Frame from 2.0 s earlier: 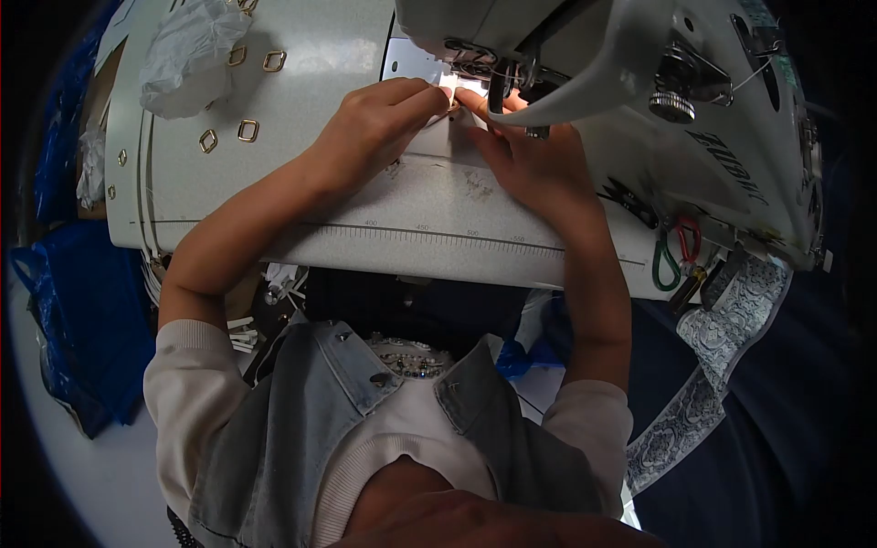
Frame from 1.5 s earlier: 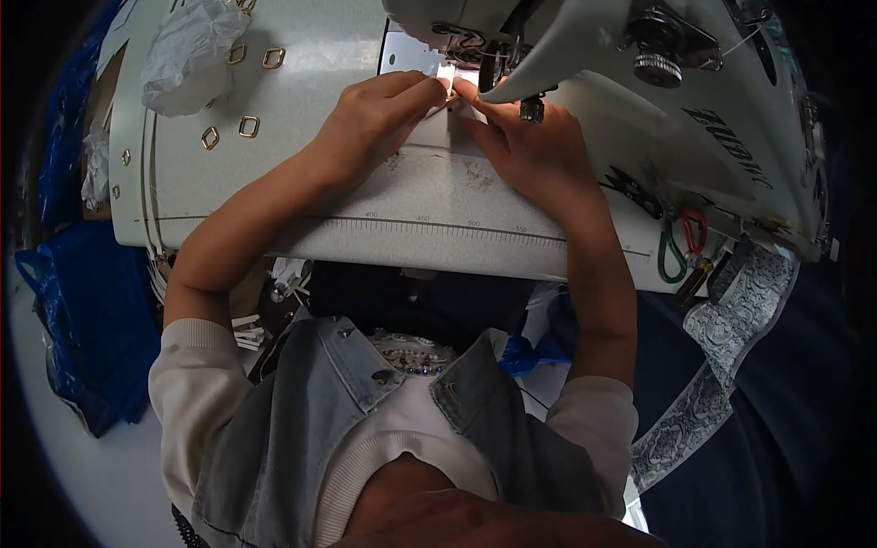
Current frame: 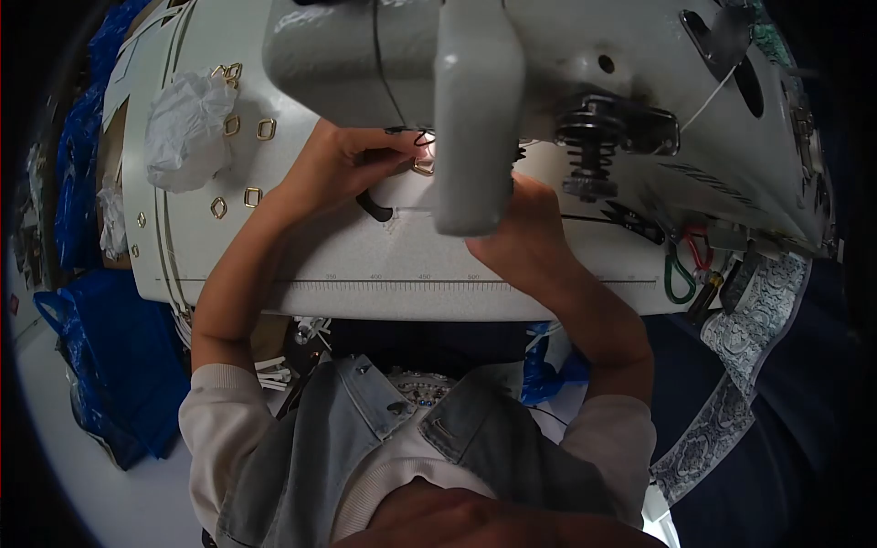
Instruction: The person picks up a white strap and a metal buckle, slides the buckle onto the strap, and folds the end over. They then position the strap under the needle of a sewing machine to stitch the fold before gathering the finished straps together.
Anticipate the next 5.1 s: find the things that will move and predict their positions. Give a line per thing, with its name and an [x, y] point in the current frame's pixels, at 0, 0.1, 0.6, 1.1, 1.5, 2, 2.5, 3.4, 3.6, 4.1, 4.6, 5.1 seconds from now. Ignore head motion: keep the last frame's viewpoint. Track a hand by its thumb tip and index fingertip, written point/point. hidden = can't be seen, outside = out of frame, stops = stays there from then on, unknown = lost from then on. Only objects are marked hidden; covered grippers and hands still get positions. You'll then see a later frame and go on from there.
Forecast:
white strap with gold buckle: [425, 159] [426, 159] [425, 156] [429, 155] [432, 155] [435, 151] [438, 143] [436, 138] [436, 138] [433, 139] [434, 144] [428, 132]
left hand: [404, 157]/[417, 144] [402, 158]/[418, 147] [399, 156]/[416, 147] [412, 170]/[421, 158] [418, 173]/[420, 161] [420, 168]/[422, 156] [421, 153]/[423, 141] [418, 144]/[416, 137] unknown
right hand: [461, 202]/[455, 189] [454, 190]/[448, 178] [452, 195]/[439, 176] [452, 202]/[434, 178] [456, 204]/[441, 179] [452, 195]/[440, 172] [453, 185]/[436, 161] [459, 179]/[437, 150] [460, 178]/[439, 149] [460, 177]/[435, 146] [481, 182]/[487, 173] [510, 139]/[502, 137]

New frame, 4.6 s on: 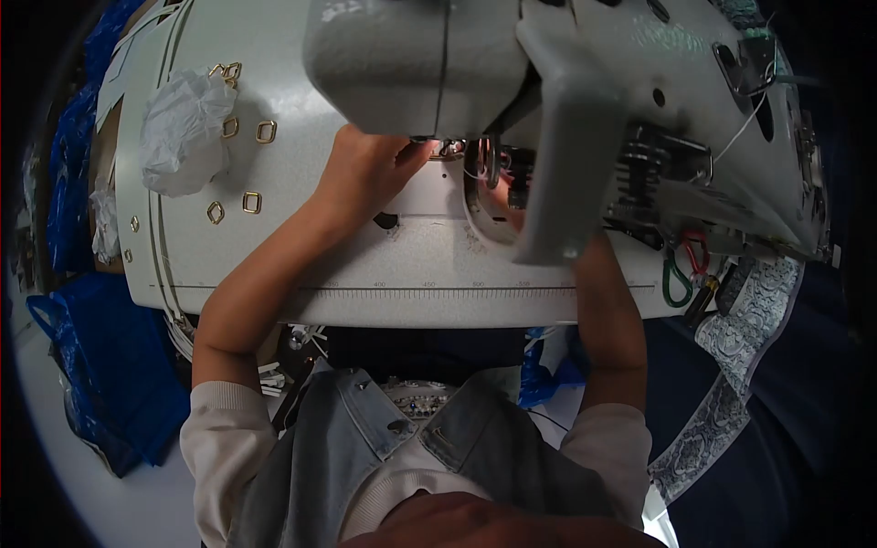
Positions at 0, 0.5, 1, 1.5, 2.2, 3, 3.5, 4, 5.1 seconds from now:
white strap with gold buckle: [441, 151] [434, 138] [434, 129] [440, 127] [436, 130] [433, 133] [433, 132] [281, 127] [287, 137]
left hand: [425, 147]/[425, 137] [413, 132]/[412, 124] [388, 135]/[394, 129] unknown
right hand: [488, 190]/[493, 181] [522, 149]/[512, 146] [455, 150]/[476, 140] [453, 148]/[464, 130] [447, 149]/[457, 127] [455, 143]/[464, 130] [461, 141]/[472, 130] [467, 141]/[472, 123] [487, 140]/[475, 118]

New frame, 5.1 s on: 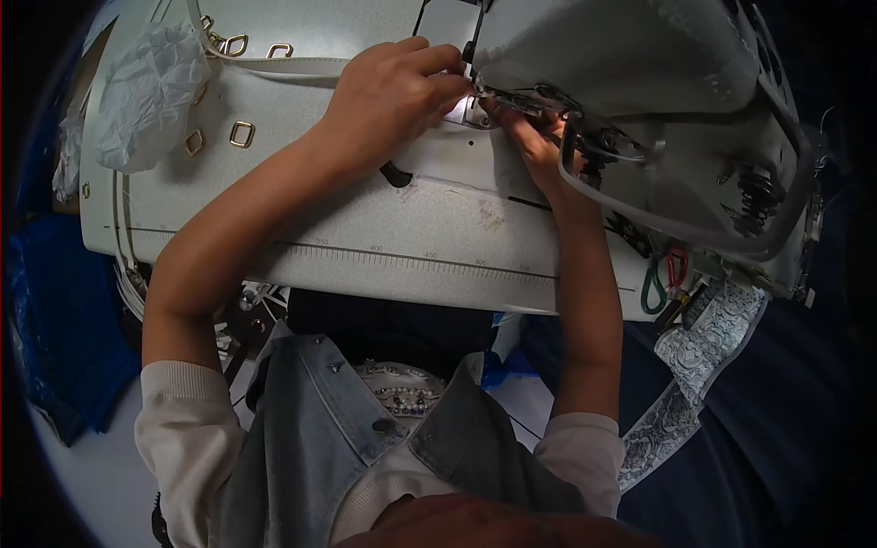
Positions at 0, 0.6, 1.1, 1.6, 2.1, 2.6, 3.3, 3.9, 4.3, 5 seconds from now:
white strap with gold buckle: [302, 67] [295, 51] [429, 93] [406, 261] [432, 265] [424, 255] hidden hidden hidden hidden
left hand: [447, 102]/[457, 92] [428, 94]/[453, 83] [341, 123]/[393, 100] [440, 165]/[484, 150] [461, 143]/[488, 122] [440, 148]/[463, 122] unknown
right hand: [510, 119]/[503, 95] [512, 114]/[514, 104] [520, 136]/[523, 117] [526, 147]/[528, 117] [522, 167]/[517, 142] [816, 266]/[812, 256] [792, 282]/[792, 264] [803, 270]/[800, 259] [803, 278]/[801, 261] [796, 281]/[796, 260]

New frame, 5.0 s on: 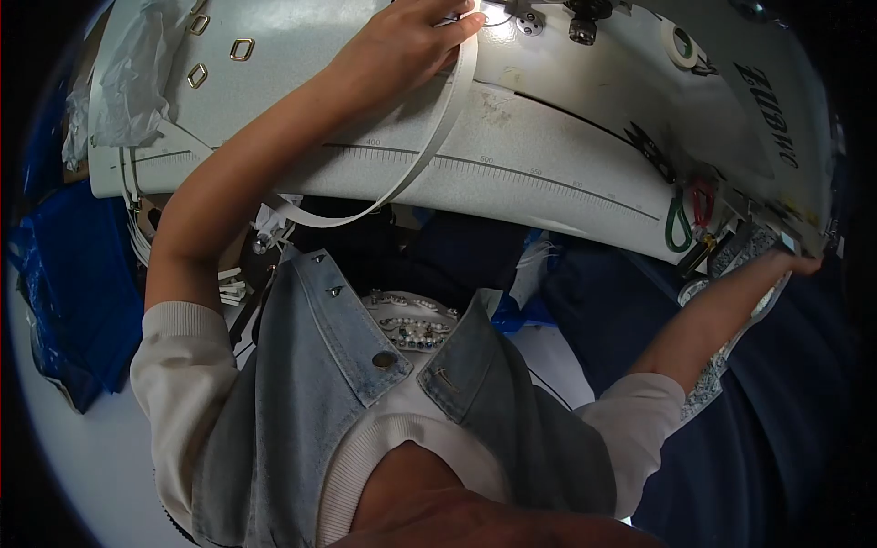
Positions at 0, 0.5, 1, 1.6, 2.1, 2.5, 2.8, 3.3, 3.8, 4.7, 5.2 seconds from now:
white strap with gold buckle: hidden [424, 160] [419, 158] [418, 164] [419, 162] [415, 161] [422, 154] [434, 152] [440, 170] [445, 145] [439, 112]
right hand: [822, 243]/[822, 222] [830, 268]/[825, 257] [813, 256]/[812, 234] [824, 242]/[820, 226] [822, 250]/[823, 225] [804, 262]/[809, 237] [795, 269]/[795, 258] [693, 231]/[697, 217] [478, 173]/[476, 147] [451, 141]/[440, 113] [459, 98]/[454, 87]

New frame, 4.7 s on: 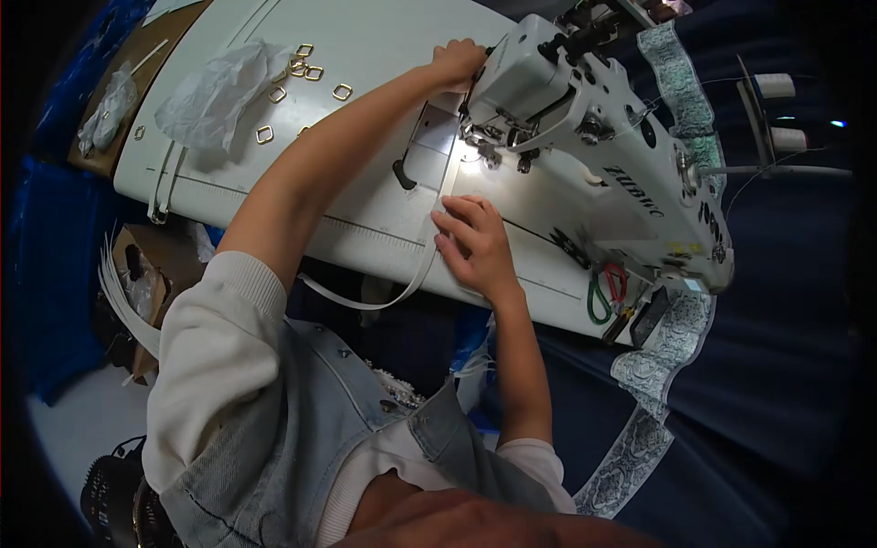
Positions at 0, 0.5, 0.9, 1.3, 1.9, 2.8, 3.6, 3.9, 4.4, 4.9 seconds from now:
white strap with gold buckle: [430, 247] [440, 215] [438, 206] [437, 204] [439, 203] [439, 205] [443, 211] [446, 220] [445, 228] [438, 225]
left hand: [469, 71]/[480, 58] [458, 61]/[455, 65] [427, 155]/[431, 147] [415, 169]/[420, 166] [437, 65]/[439, 75] [438, 80]/[444, 78] [437, 87]/[440, 80] [433, 102]/[443, 88] [436, 180]/[453, 168] [238, 149]/[223, 109]
right hand: [444, 238]/[441, 218] [455, 209]/[450, 203] [452, 210]/[448, 201] [454, 220]/[447, 205] [454, 221]/[449, 209] [455, 223]/[450, 209] [455, 229]/[450, 212] [448, 269]/[440, 243] [450, 246]/[446, 222] [447, 234]/[443, 205]

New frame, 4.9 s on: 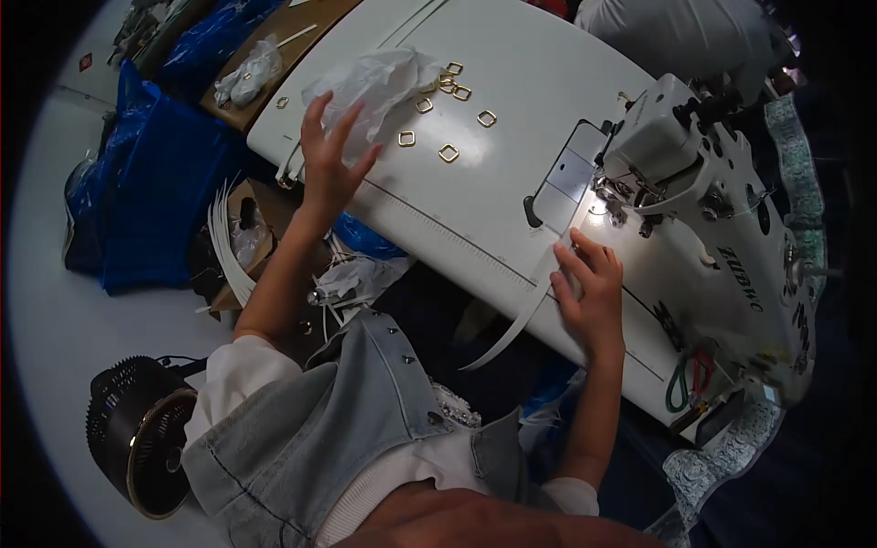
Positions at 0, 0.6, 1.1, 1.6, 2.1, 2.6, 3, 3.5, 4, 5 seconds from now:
white strap with gold buckle: [554, 267] [568, 220] [568, 220] [568, 220] [568, 220] [552, 282] [565, 255] [562, 255] [568, 244] [572, 238]
crumpled white plastic bag: [373, 93] [389, 68] [338, 67] stops
bunch of gold square buckles: [447, 103] [437, 93] [406, 72] [420, 81] [430, 104] stops
gold square buckle: [282, 103] [282, 103] [278, 104] [274, 106] [387, 85] hidden hidden hidden hidden hidden
left hand: [383, 145]/[375, 105] [355, 60]/[355, 47] [297, 70]/[293, 60] [294, 107]/[288, 107] [398, 92]/[401, 77] [506, 169]/[523, 167] [559, 232]/[580, 226] [571, 216]/[582, 209] [572, 211]/[582, 204] [561, 226]/[576, 220]
right hand: [560, 278]/[562, 249] [412, 148]/[453, 80] [393, 91]/[406, 68] [407, 87]/[423, 82] [443, 123]/[466, 83] [537, 262]/[537, 240] [550, 307]/[545, 285] [564, 272]/[563, 252] [565, 271]/[564, 254] [566, 289]/[561, 274]

